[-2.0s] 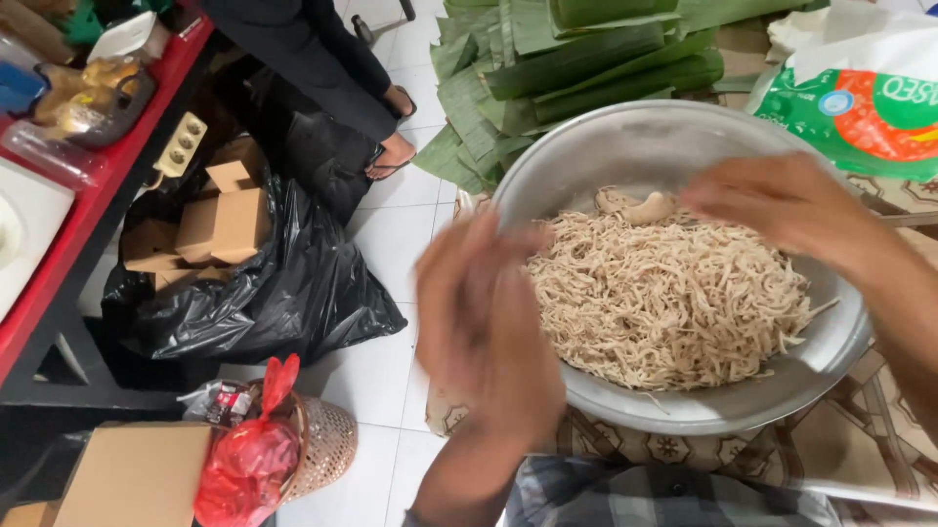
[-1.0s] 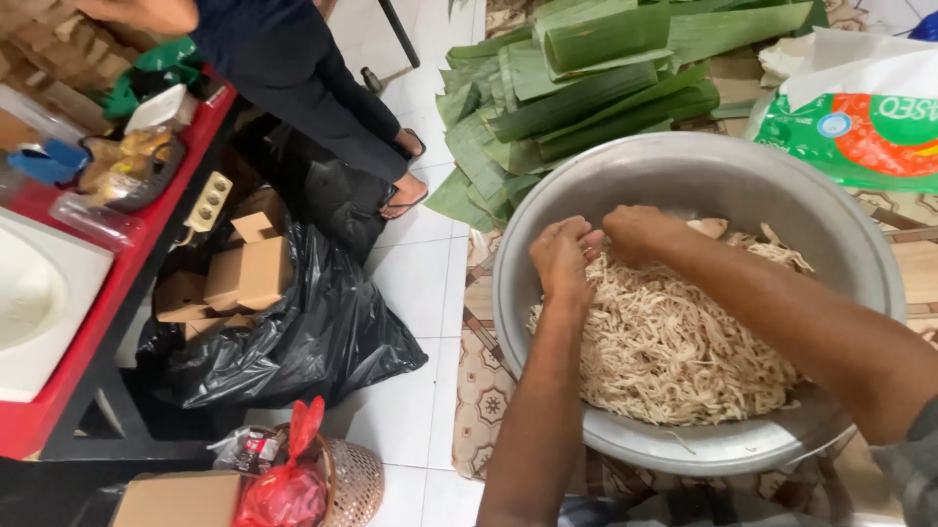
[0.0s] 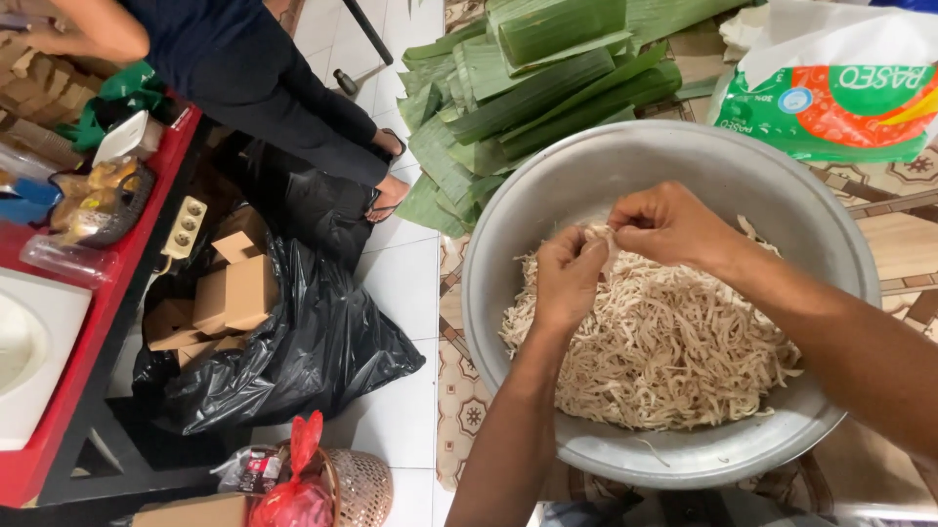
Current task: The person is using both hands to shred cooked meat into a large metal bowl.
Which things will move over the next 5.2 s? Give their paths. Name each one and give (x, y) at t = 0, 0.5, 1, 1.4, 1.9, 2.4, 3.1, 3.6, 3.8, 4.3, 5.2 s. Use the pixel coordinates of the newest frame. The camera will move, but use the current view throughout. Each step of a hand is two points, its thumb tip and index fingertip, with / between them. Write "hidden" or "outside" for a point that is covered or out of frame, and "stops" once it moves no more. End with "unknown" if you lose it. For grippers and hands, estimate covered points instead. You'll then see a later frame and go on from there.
small piece of cooked chicken: (601, 239) (588, 213) (607, 226) (596, 235) (604, 238) (599, 231) (584, 238) (613, 239) (602, 232) (594, 233) (600, 229)
left hand: (606, 245)/(608, 249) (582, 217)/(588, 207) (609, 236)/(596, 215) (604, 241)/(597, 228) (614, 241)/(602, 229) (603, 234)/(599, 222) (601, 241)/(601, 248) (623, 231)/(613, 214) (614, 226)/(604, 220) (599, 231)/(594, 222) (602, 224)/(606, 212)
right hand: (620, 239)/(614, 246) (640, 208)/(647, 230) (618, 239)/(613, 243) (638, 222)/(630, 234) (626, 240)/(620, 250) (639, 222)/(636, 221) (653, 235)/(645, 231) (627, 239)/(624, 244) (620, 243)/(617, 245) (661, 208)/(658, 207) (650, 214)/(645, 213)

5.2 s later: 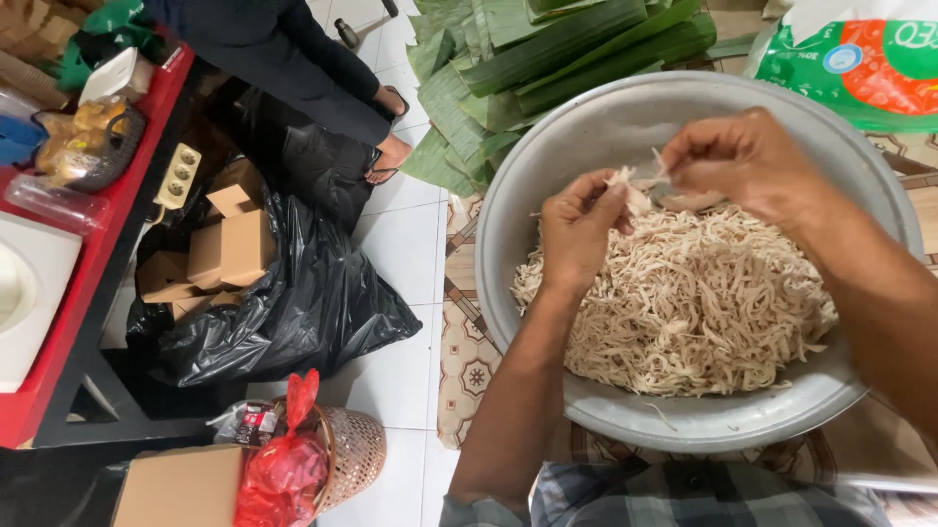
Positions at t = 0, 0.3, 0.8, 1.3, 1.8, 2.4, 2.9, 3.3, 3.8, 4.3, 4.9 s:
small piece of cooked chicken: (629, 192) (640, 194) (657, 192) (658, 189) (650, 191) (660, 183) (647, 188) (649, 189) (604, 179) (637, 185) (605, 178)
left hand: (624, 192)/(628, 179) (639, 195)/(635, 187) (608, 435)/(593, 437) unknown
right hand: (674, 183)/(669, 182) (648, 191)/(653, 209) (666, 185)/(679, 207) (663, 183)/(676, 207) (662, 183)/(673, 206) (662, 177)/(673, 202) (655, 186)/(661, 201) (653, 187)/(658, 198) (693, 169)/(684, 167) (649, 195)/(650, 203) (684, 182)/(682, 188)

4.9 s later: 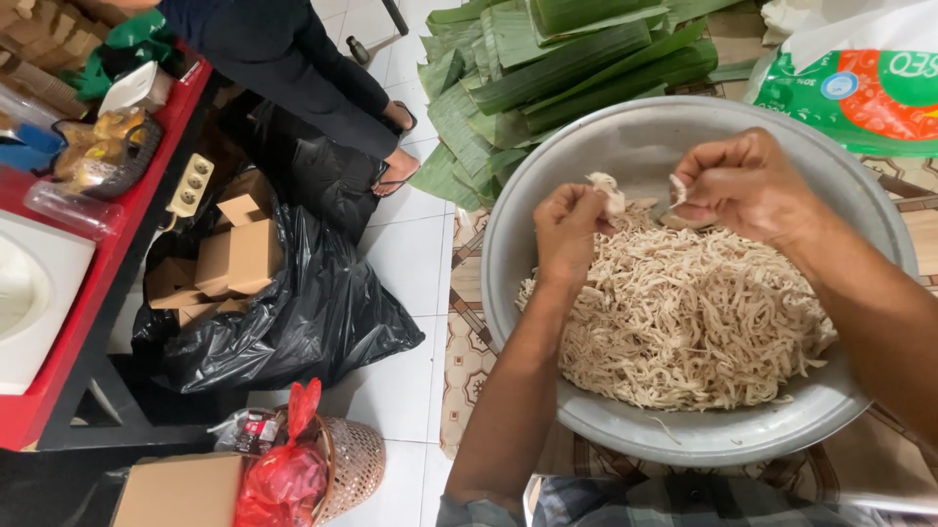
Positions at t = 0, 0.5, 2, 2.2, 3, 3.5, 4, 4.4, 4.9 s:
small piece of cooked chicken: (608, 195) (640, 208) (642, 207) (623, 203) (619, 197) (643, 207) (645, 199) (618, 198) (639, 203)
left hand: (605, 198)/(608, 204) (636, 213)/(628, 222) (643, 218)/(645, 224) (619, 209)/(624, 216) (621, 199)/(625, 209) (638, 205)/(643, 214) (640, 208)/(644, 194) (615, 199)/(621, 200) (631, 203)/(634, 210)
right hand: (686, 200)/(684, 206) (652, 210)/(650, 225) (654, 212)/(654, 222) (677, 208)/(678, 218) (687, 193)/(684, 200) (661, 205)/(662, 219) (661, 203)/(657, 209) (679, 188)/(675, 189) (665, 200)/(664, 209)

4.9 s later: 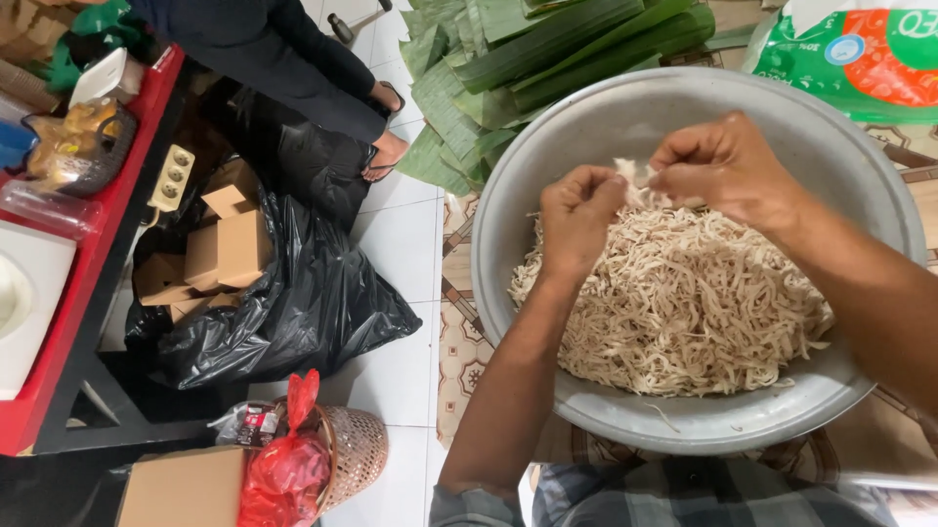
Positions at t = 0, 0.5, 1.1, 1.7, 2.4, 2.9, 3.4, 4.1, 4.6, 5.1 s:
small piece of cooked chicken: (629, 181) (638, 179) (637, 176) (600, 174) (637, 181) stops
left hand: (621, 182)/(624, 189) (642, 191)/(639, 183) (630, 187)/(636, 180) (600, 181)/(607, 183) (629, 189)/(628, 202) (638, 189)/(638, 201) (640, 192)/(645, 197) (636, 197)/(637, 209) (623, 191)/(626, 195) (642, 195)/(627, 213)
right hand: (655, 177)/(654, 187) (650, 185)/(647, 196) (658, 181)/(654, 183) (686, 166)/(682, 161) (659, 178)/(655, 196) (652, 184)/(651, 201) (654, 185)/(652, 204) (651, 183)/(648, 198) (685, 162)/(675, 150) (649, 182)/(648, 184)

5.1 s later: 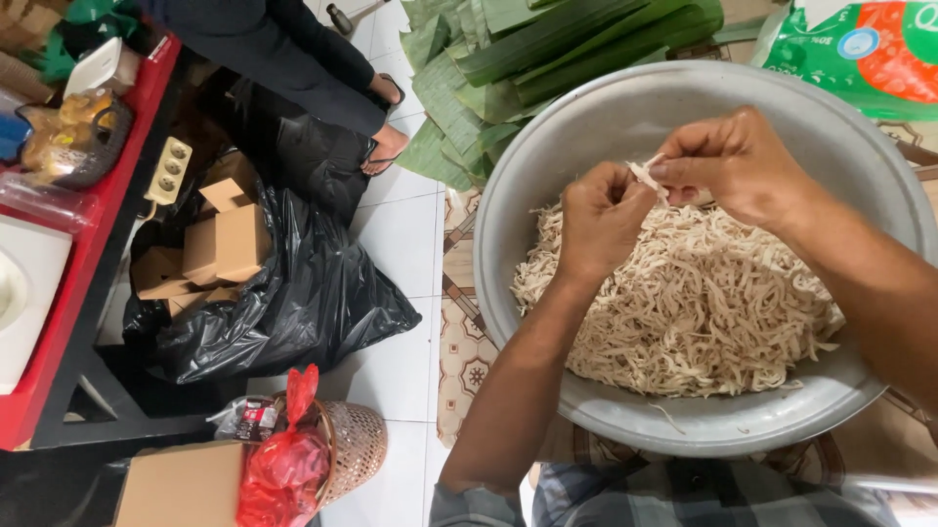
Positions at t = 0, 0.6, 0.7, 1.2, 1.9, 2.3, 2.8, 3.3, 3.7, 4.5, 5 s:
strip of cooked chicken: hidden hidden hidden hidden hidden hidden (622, 181) (639, 176) (639, 163) (628, 178) (631, 190)
left hand: (645, 188)/(630, 207) (644, 180)/(647, 181) (643, 181)/(641, 193) (640, 182)/(637, 197) (618, 194)/(616, 200) (581, 218)/(574, 215) (598, 183)/(592, 184) (632, 180)/(622, 173) (645, 184)/(638, 173) (624, 196)/(622, 192) (641, 207)/(635, 203)
right hand: (652, 175)/(651, 177) (652, 166)/(654, 180) (654, 172)/(654, 180) (657, 174)/(656, 193) (677, 161)/(678, 183) (645, 203)/(646, 192) (641, 174)/(648, 185) (649, 173)/(643, 169) (657, 184)/(649, 177) (642, 206)/(634, 201) (651, 213)/(641, 219)

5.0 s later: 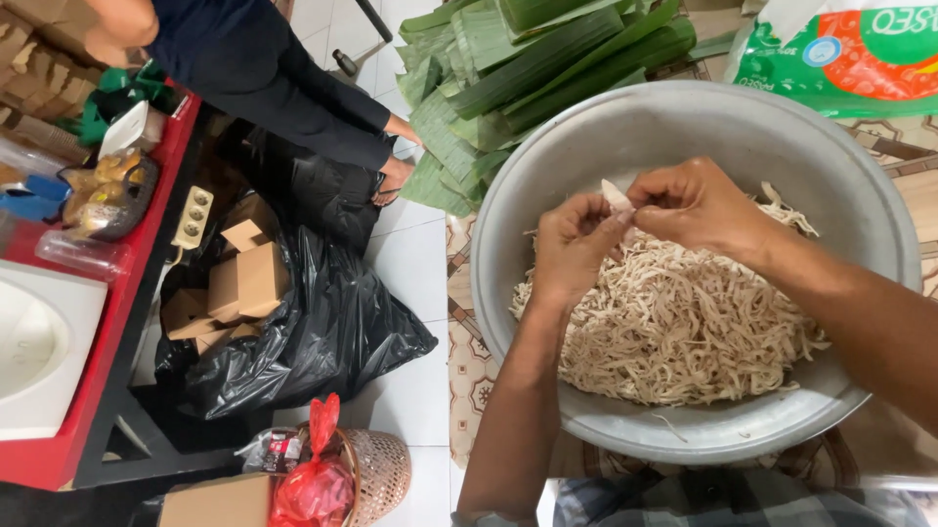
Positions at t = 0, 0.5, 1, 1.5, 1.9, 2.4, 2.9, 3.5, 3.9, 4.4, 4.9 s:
strip of cooked chicken: (617, 199) (627, 184) (642, 187) (623, 206) (604, 191) (622, 196) (585, 199) (618, 200) (623, 199) (592, 196) (621, 198)
left hand: (628, 215)/(623, 211) (611, 203)/(605, 207) (580, 208)/(573, 187) (625, 226)/(620, 220) (609, 215)/(603, 208) (625, 219)/(623, 216) (597, 213)/(592, 220) (622, 216)/(617, 228) (629, 215)/(631, 222) (605, 211)/(603, 218) (623, 217)/(619, 229)
right hand: (638, 220)/(629, 226) (658, 180)/(654, 188) (652, 200)/(647, 201) (641, 217)/(633, 226) (658, 202)/(645, 203) (642, 217)/(631, 225) (698, 163)/(690, 160) (650, 208)/(641, 220) (643, 212)/(642, 224) (686, 173)/(679, 166) (644, 215)/(644, 224)

